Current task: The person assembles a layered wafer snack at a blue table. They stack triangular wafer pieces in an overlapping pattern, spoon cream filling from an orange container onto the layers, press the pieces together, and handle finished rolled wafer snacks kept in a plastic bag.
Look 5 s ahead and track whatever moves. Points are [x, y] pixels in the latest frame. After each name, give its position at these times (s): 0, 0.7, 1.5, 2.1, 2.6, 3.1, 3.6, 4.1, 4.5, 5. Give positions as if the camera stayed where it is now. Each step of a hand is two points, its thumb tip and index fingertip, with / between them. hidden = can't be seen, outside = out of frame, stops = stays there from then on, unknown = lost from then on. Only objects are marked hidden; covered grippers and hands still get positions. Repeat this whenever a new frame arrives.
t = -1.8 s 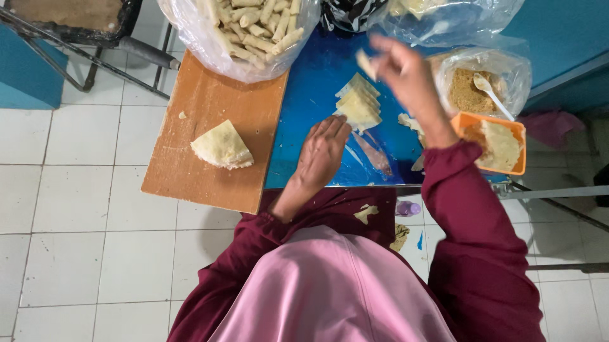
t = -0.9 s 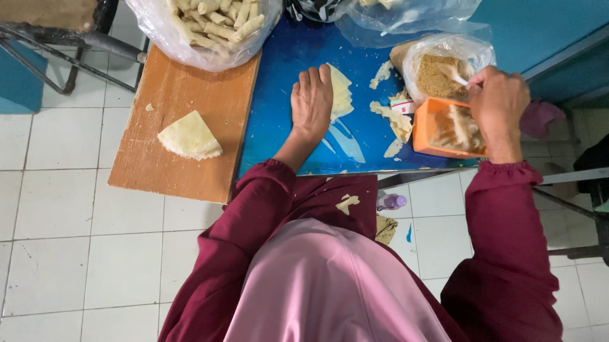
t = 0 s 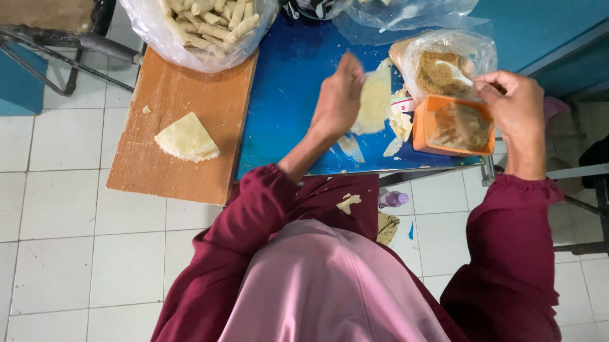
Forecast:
white plastic spoon: [460, 76] [342, 137] [424, 95] [454, 79] stops
thin pale wafer wrapper: [371, 109] [325, 138] [325, 138] [325, 139] [325, 139] [325, 138] [325, 134] stops
left hand: [355, 78]/[354, 76] [310, 150]/[302, 123] [309, 150]/[304, 148] [309, 160]/[314, 148] [314, 162]/[319, 150] [323, 155]/[315, 146] [327, 157]/[324, 144] [317, 147]/[321, 144] [321, 151]/[322, 143] [320, 141]/[322, 143]
right hand: [474, 81]/[471, 74] [355, 137]/[357, 136] [446, 105]/[445, 111] [348, 148]/[354, 142] [347, 147]/[348, 142] [341, 155]/[341, 150] [339, 143]/[340, 139] [334, 149]/[332, 142] stops

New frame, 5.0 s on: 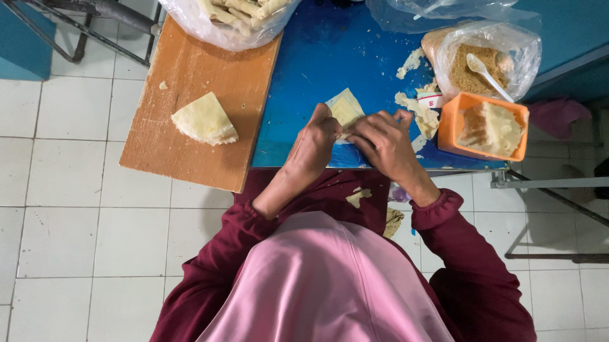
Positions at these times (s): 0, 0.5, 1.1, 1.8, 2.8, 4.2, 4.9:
white plastic spoon: [486, 75] [486, 75] [486, 75] [486, 75] [483, 74] [371, 114] [360, 126]
left hand: [335, 131]/[337, 133] [341, 137]/[339, 128] [340, 135]/[338, 123] [335, 140]/[322, 118] [335, 139]/[328, 132] [323, 140]/[317, 122] [334, 135]/[326, 119]
right hand: [348, 138]/[351, 130] [346, 136]/[350, 127] [347, 136]/[350, 126] [359, 120]/[343, 93] [495, 68]/[497, 67] [394, 115]/[390, 110] [384, 126]/[381, 125]

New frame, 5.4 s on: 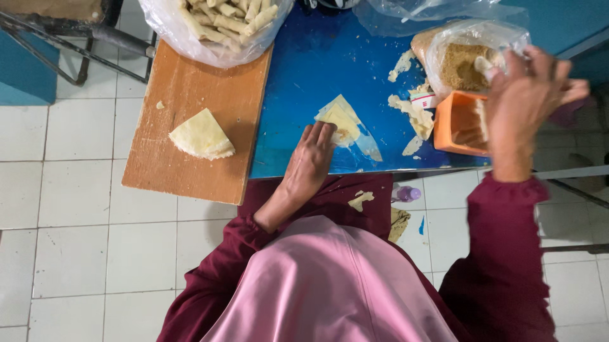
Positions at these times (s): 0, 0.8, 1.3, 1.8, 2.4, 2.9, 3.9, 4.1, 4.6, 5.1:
thin pale wafer wrapper: [340, 126] [339, 123] [339, 120] [341, 119] [341, 119] [338, 120] [334, 120] [335, 114] outside hidden
left hand: [332, 144]/[333, 127] [336, 146]/[335, 132] [327, 129]/[332, 127] [334, 129]/[332, 129] [328, 130]/[330, 123] [328, 139]/[331, 125] [320, 154]/[327, 138] [322, 155]/[328, 141] [331, 150]/[336, 132] [330, 152]/[332, 133]
right hand: [504, 71]/[497, 70] [344, 144]/[344, 131] [343, 129]/[344, 125] [343, 134]/[345, 129] [348, 134]/[343, 128] [349, 134]/[346, 128] [357, 129]/[335, 107] [353, 111]/[331, 89] [358, 19]/[344, 2] [494, 78]/[497, 77]

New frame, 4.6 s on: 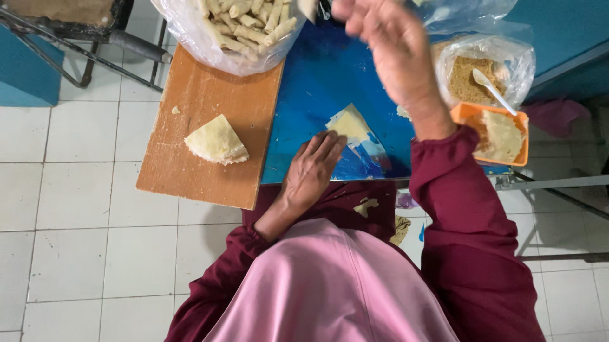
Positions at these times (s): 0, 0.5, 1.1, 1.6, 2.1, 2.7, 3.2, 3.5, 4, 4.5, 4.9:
white plastic spoon: [491, 88] [483, 84] [476, 88] [466, 89] [360, 127] [416, 103] [484, 93] stops
left hand: [337, 157]/[342, 139] [336, 159]/[339, 140] [332, 159]/[336, 140] [328, 150]/[326, 134] [328, 138]/[321, 133] [338, 137]/[335, 125] [336, 146]/[340, 127] [337, 141]/[341, 127] [340, 148]/[341, 129] [332, 124]/[337, 122] [337, 130]/[339, 127]
right hand: [370, 32]/[356, 15] [495, 90]/[498, 89] [485, 87]/[485, 85] [481, 97]/[474, 92] [371, 133]/[374, 130] [440, 115]/[439, 120] [385, 134]/[379, 129] [367, 140]/[361, 131] [354, 133]/[357, 132] [351, 129]/[348, 124] [345, 133]/[349, 128]

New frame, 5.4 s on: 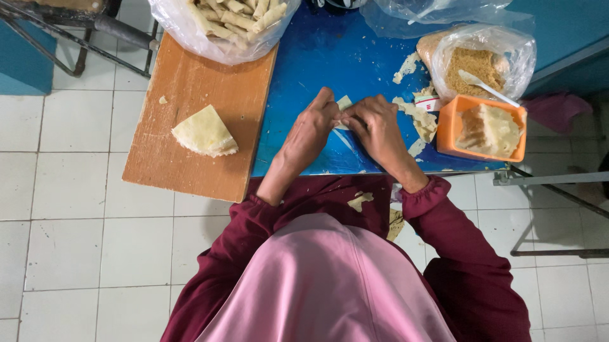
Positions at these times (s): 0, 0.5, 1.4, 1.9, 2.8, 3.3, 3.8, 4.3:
white plastic spoon: [484, 86] [484, 86] [484, 86] [484, 86] [483, 80] [489, 74] [354, 131] [351, 145]
thin pale wafer wrapper: hidden hidden [344, 115] [344, 115] [352, 115] [343, 134] stops
left hand: [335, 121]/[333, 118] [337, 118]/[334, 115] [341, 125]/[333, 103] [335, 116]/[333, 105] [345, 105]/[341, 107] [328, 129]/[324, 126] [320, 139]/[315, 127] [327, 138]/[323, 127]
right hand: [342, 120]/[344, 116] [347, 120]/[349, 115] [348, 104]/[343, 97] outside [501, 79]/[497, 80] [504, 80]/[501, 70] [376, 133]/[375, 128] [374, 154]/[371, 151]

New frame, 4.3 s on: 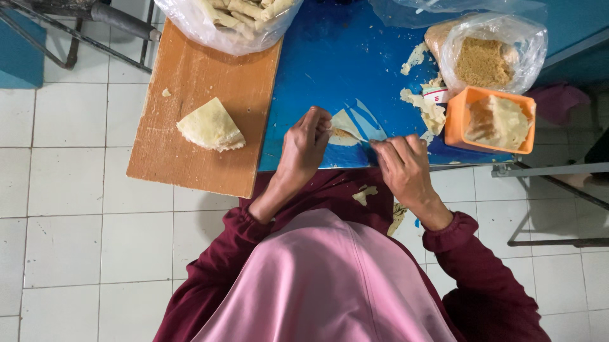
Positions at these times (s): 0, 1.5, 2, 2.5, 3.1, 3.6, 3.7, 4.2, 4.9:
white plastic spoon: [356, 138] [503, 69] stops
thick stack of triangular wafer sheets: [210, 127] [210, 127] [210, 127] [210, 127] [210, 127] [210, 127] [210, 127] [216, 130] [318, 103]
thin pale wafer wrapper: [343, 129] [342, 126] [341, 127] [342, 122] [343, 119] [341, 113] [342, 110] hidden hidden
left hand: [330, 131]/[326, 119] [335, 139]/[336, 130] [334, 129]/[334, 126] [334, 125]/[332, 123] [330, 125]/[333, 119] [235, 131]/[219, 103] [220, 130]/[194, 101] [232, 137]/[210, 122] [314, 118]/[321, 85]
right hand: [378, 147]/[375, 144] [350, 135]/[349, 129] [343, 135]/[345, 127] [344, 128]/[346, 125] [356, 134]/[346, 119] [357, 123]/[343, 103] [351, 114]/[340, 98] [307, 63]/[293, 42] [339, 117]/[353, 74]

